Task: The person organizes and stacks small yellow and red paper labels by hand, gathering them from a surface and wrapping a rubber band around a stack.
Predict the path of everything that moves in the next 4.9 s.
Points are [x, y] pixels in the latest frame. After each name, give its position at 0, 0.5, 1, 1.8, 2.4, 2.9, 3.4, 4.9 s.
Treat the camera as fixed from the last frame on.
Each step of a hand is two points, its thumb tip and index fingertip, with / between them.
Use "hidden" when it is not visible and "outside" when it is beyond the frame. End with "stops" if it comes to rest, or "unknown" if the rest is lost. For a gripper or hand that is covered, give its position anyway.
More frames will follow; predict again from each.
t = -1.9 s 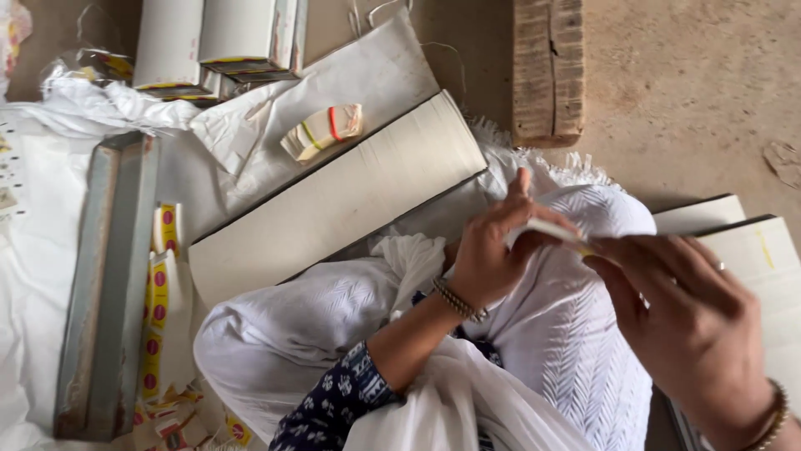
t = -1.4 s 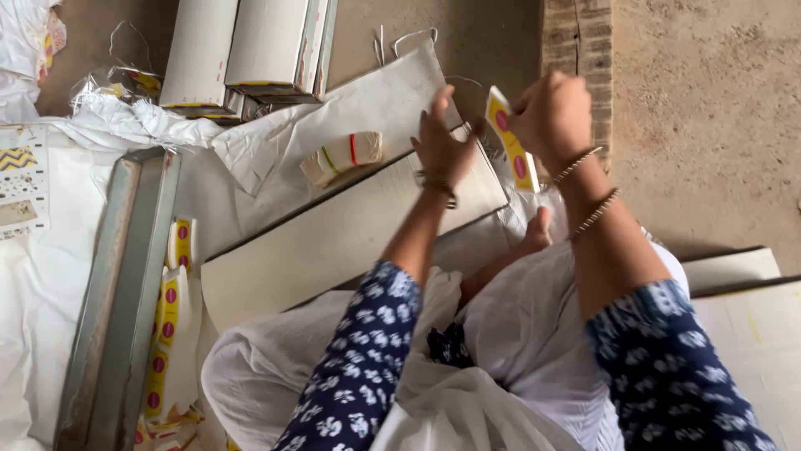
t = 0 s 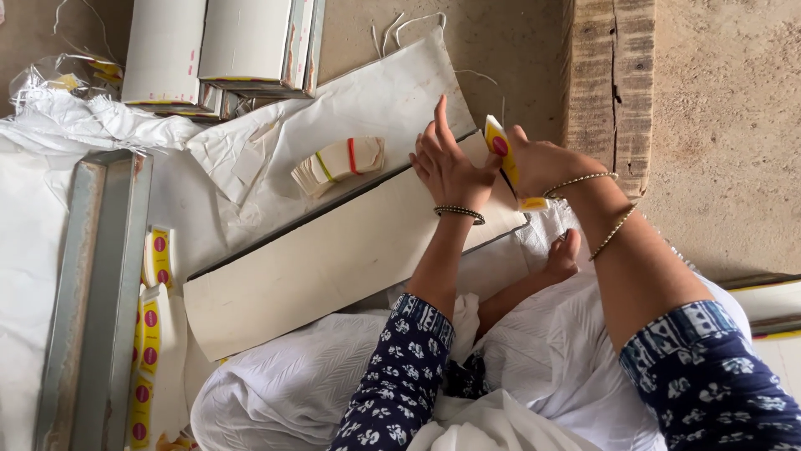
small stack of yellow labels: [504, 159] [504, 161] [508, 169] [509, 167] [507, 170] [508, 172] [509, 174] [707, 402]
left hand: [503, 156]/[438, 101] [503, 154]/[441, 101] [500, 154]/[440, 101] [501, 153]/[442, 96] [496, 156]/[442, 97] [496, 156]/[445, 95] [500, 154]/[445, 99] [663, 360]/[682, 365]
right hand: [522, 196]/[517, 139] [521, 193]/[513, 129] [510, 161]/[509, 138] [507, 160]/[513, 158] [527, 191]/[535, 184] [513, 177]/[522, 172] [511, 183]/[524, 174] [713, 423]/[724, 406]

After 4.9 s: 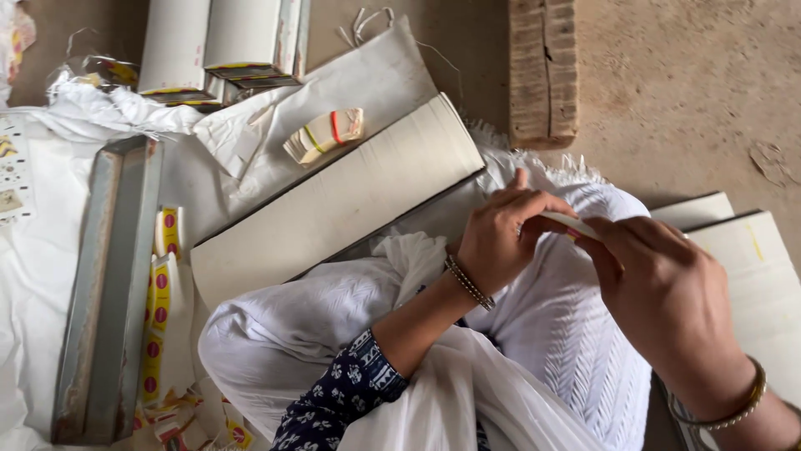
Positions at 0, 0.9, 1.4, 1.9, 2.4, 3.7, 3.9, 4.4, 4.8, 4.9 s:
small stack of yellow labels: [582, 229] [433, 99] [433, 101] [429, 109] stops
left hand: [553, 211]/[564, 209] [440, 110]/[381, 68] [439, 112]/[382, 66] [436, 108]/[383, 64] [439, 104]/[387, 61] [454, 127]/[396, 77] [455, 125]/[388, 77] [451, 118]/[385, 76] [401, 120]/[368, 82] [343, 136]/[323, 94]
right hand: [585, 240]/[591, 226] [438, 104]/[447, 101] [459, 131]/[463, 124] [454, 132]/[470, 131] [440, 109]/[462, 101] [472, 141]/[478, 138] [473, 145]/[476, 142] [455, 116]/[469, 116] [458, 115]/[460, 111] [456, 96]/[462, 97]

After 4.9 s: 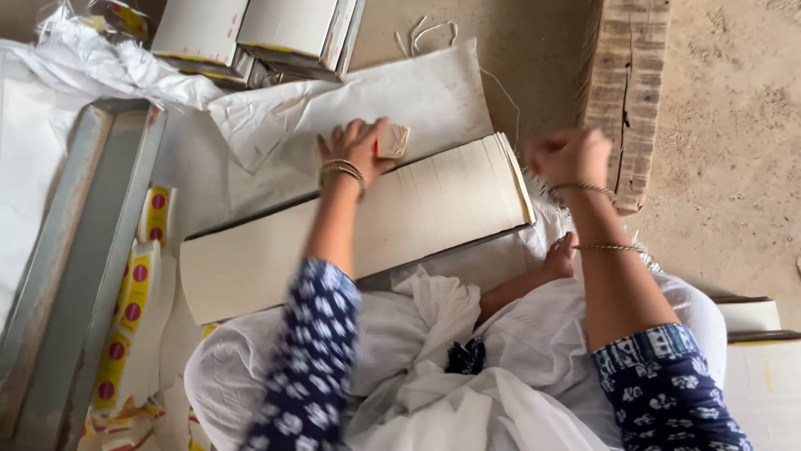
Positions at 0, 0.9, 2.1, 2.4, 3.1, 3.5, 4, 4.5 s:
rubber-banded bundle of orange labels: [370, 143] [482, 86] [481, 116] [332, 98] [339, 93] stops
long metal tray packed with labels: [355, 229] [355, 229] [355, 229] [355, 229] [355, 229] [355, 229] [340, 217] [329, 189]
left hand: [394, 163]/[384, 115] [493, 139]/[506, 105] [489, 156]/[498, 118] [351, 160]/[342, 118] [313, 266]/[320, 260] [377, 303]/[378, 297] [186, 245]/[182, 262] [156, 245]/[153, 238]
right hand: [530, 152]/[535, 155] [662, 44]/[654, 45] [646, 73]/[628, 78] [583, 97]/[585, 90] [534, 153]/[531, 144] [503, 169]/[509, 167] [497, 144]/[507, 136] [507, 141]/[519, 125]

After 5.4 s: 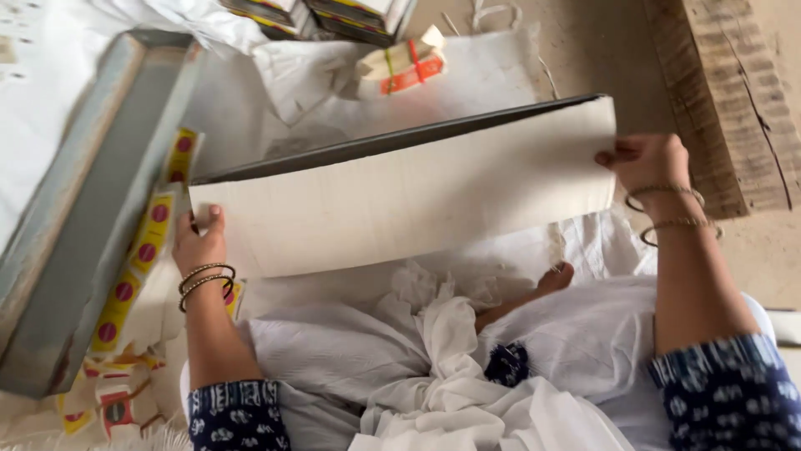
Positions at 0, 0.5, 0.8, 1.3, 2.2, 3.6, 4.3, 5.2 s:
left hand: [221, 204]/[202, 210] [229, 205]/[212, 215] [224, 207]/[210, 218] [224, 206]/[211, 219] [223, 204]/[215, 221] [224, 206]/[217, 221] [228, 207]/[222, 221] [244, 201]/[233, 209]
right hand: [596, 160]/[608, 143] [586, 188]/[582, 157] [592, 194]/[586, 159] [592, 198]/[591, 185] [591, 206]/[605, 213] [593, 213]/[610, 215] [603, 205]/[608, 194] [613, 203]/[624, 203]

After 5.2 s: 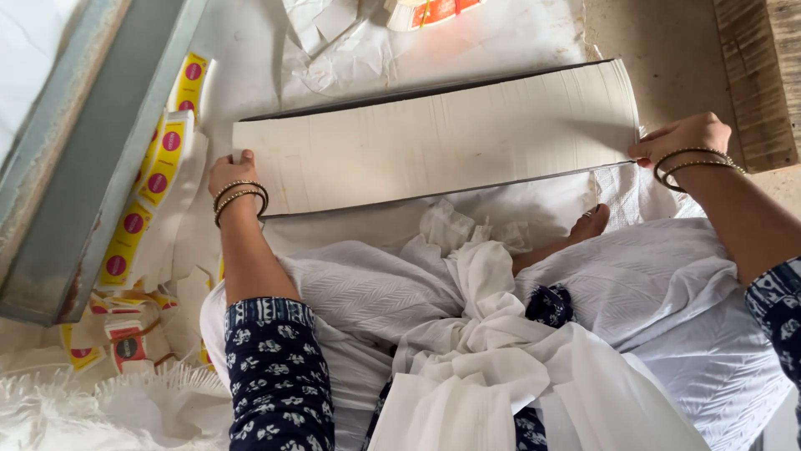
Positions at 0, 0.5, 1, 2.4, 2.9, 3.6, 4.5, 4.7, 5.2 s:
small stack of yellow labels: hidden [629, 98] [628, 101] [719, 298] [796, 368] outside outside stops
left hand: [248, 151]/[236, 160] [243, 148]/[232, 159] [241, 147]/[231, 158] [624, 244]/[643, 166] [736, 323]/[745, 312] [746, 313]/[762, 298] [749, 286]/[746, 260] [744, 283]/[747, 262] [753, 291]/[747, 258]
right hand: [633, 151]/[644, 150] [628, 141]/[648, 136] [633, 137]/[642, 140] [788, 358]/[793, 353] outside outside outside outside outside

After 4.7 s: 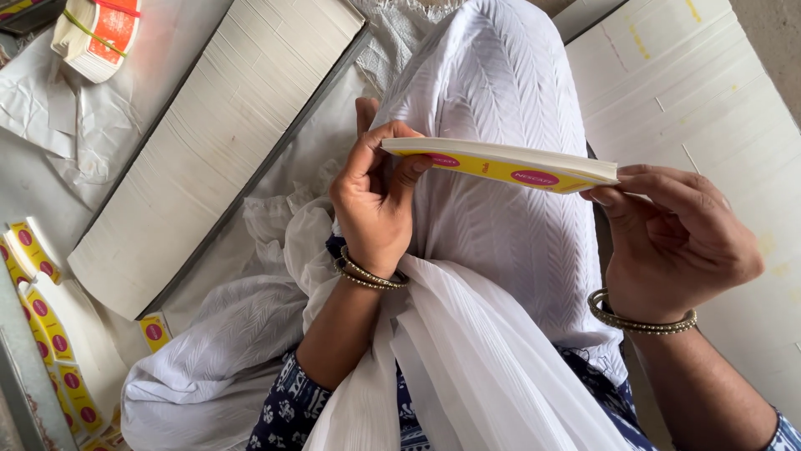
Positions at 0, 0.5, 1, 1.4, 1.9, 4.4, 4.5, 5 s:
small stack of yellow labels: [501, 164] [504, 158] [516, 165] [505, 160] [505, 175] [562, 155] [558, 161] [506, 186]
single yellow label: hidden hidden [508, 189] [593, 179] [520, 251] [195, 302] stops
single yellow label: hidden hidden hidden hidden hidden [441, 251] [428, 254] [254, 258]
left hand: [427, 151]/[414, 132] [432, 156]/[413, 127] [433, 162]/[415, 136] [441, 171]/[425, 148] [437, 181]/[425, 152] [450, 261]/[423, 200] [437, 263]/[404, 208] [366, 255]/[358, 256]
right hand: [604, 180]/[630, 172] [600, 176]/[627, 178] [619, 194]/[606, 193] [702, 188]/[670, 185] [603, 228]/[613, 227] [546, 189]/[568, 166] [553, 190]/[577, 170] [516, 205]/[527, 179]

